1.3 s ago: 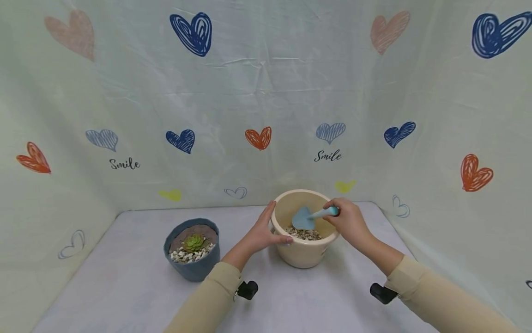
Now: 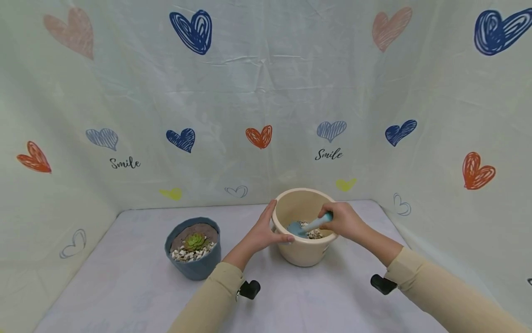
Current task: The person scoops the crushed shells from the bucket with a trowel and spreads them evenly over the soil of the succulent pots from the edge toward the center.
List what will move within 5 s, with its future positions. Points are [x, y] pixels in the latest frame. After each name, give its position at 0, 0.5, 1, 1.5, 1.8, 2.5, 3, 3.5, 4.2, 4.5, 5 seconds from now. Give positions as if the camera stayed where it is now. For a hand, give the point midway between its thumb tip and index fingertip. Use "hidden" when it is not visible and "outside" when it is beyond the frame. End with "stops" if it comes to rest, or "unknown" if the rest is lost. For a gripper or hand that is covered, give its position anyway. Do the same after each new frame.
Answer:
light blue trowel: [306, 228] [307, 229] [308, 227] [312, 226] [313, 225] [321, 222] [325, 217] [319, 210] [277, 210] [257, 212] [230, 218]
right hand: [319, 226] [318, 223] [319, 218] [326, 214] [331, 212] [345, 210] [351, 206] [345, 199] [301, 197] [281, 198] [253, 203]

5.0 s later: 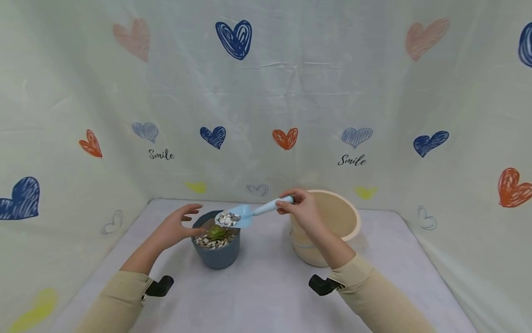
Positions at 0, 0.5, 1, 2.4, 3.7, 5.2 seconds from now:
light blue trowel: [253, 213] [236, 217] [228, 219] [226, 219] [226, 219] [230, 222]
left hand: [200, 219] [195, 230] [198, 232] [204, 232] [207, 234] [208, 235]
right hand: [276, 201] [255, 204] [244, 206] [235, 206] [233, 207] [238, 218]

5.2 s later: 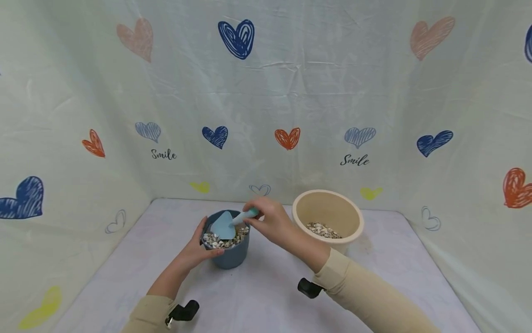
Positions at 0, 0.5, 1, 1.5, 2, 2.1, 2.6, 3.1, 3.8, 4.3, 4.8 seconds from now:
light blue trowel: [233, 222] [240, 224] [260, 222] [296, 222] [332, 217] [338, 216] [344, 223] [340, 219] [337, 219] [330, 222] [324, 227]
left hand: [210, 235] [210, 235] [210, 235] [216, 222] [260, 222] [270, 224] [299, 220] [303, 216] stops
right hand: [240, 218] [250, 226] [275, 225] [316, 230] [356, 227] [361, 225] [359, 223] [346, 215] [343, 216] [339, 222] [335, 226]

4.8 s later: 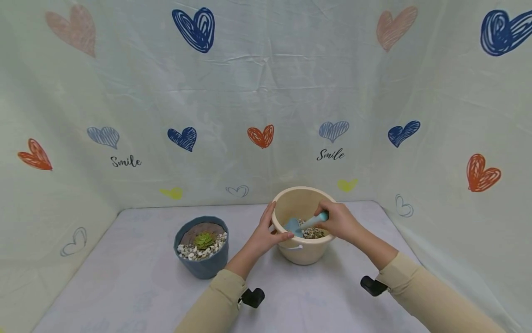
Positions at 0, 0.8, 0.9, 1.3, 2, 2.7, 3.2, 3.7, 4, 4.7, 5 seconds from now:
light blue trowel: [303, 226] [306, 225] [306, 224] [310, 222] [314, 222] [317, 217] [311, 209] [281, 207] [264, 210] [227, 218] [218, 220]
left hand: [282, 217] [281, 215] [281, 215] [281, 216] [275, 218] [266, 215] [242, 210] [210, 209] [193, 212] [178, 232] [180, 239]
right hand: [314, 224] [316, 216] [317, 215] [328, 211] [338, 214] [344, 210] [338, 200] [308, 197] [288, 199] [249, 203] [237, 203]

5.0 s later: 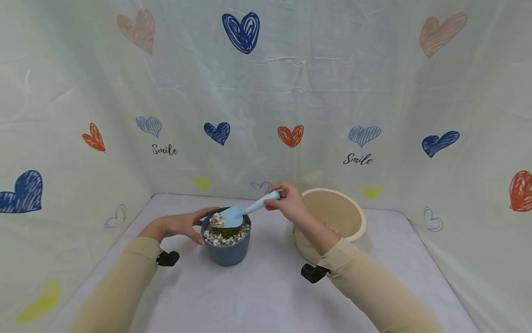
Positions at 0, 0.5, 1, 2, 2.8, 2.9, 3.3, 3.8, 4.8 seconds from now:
light blue trowel: [244, 212] [240, 213] [237, 214] [236, 213] [238, 213] [238, 213] [236, 214] [237, 213] [282, 206]
left hand: [208, 226] [212, 226] [212, 227] [215, 228] [216, 230] [216, 231] [216, 232] [217, 234] [224, 223]
right hand: [263, 198] [255, 197] [251, 197] [247, 196] [245, 196] [243, 196] [239, 199] [240, 199] [300, 201]

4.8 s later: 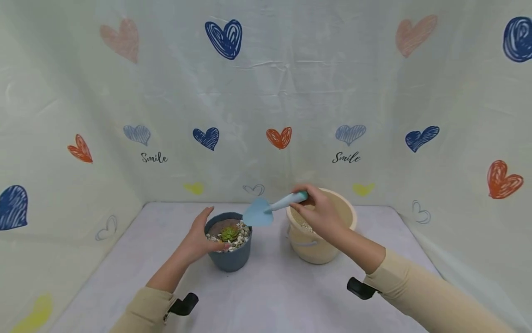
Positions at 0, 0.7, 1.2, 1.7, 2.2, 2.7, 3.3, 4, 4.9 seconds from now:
light blue trowel: [273, 207] [327, 204] [340, 211] [339, 219] [333, 218] [330, 220] [331, 222] [327, 226] [326, 224]
left hand: [217, 227] [274, 224] [296, 217] [296, 213] stops
right hand: [290, 201] [352, 207] [360, 210] [351, 212] [343, 212] [342, 217] [341, 217] [338, 219] [340, 210]

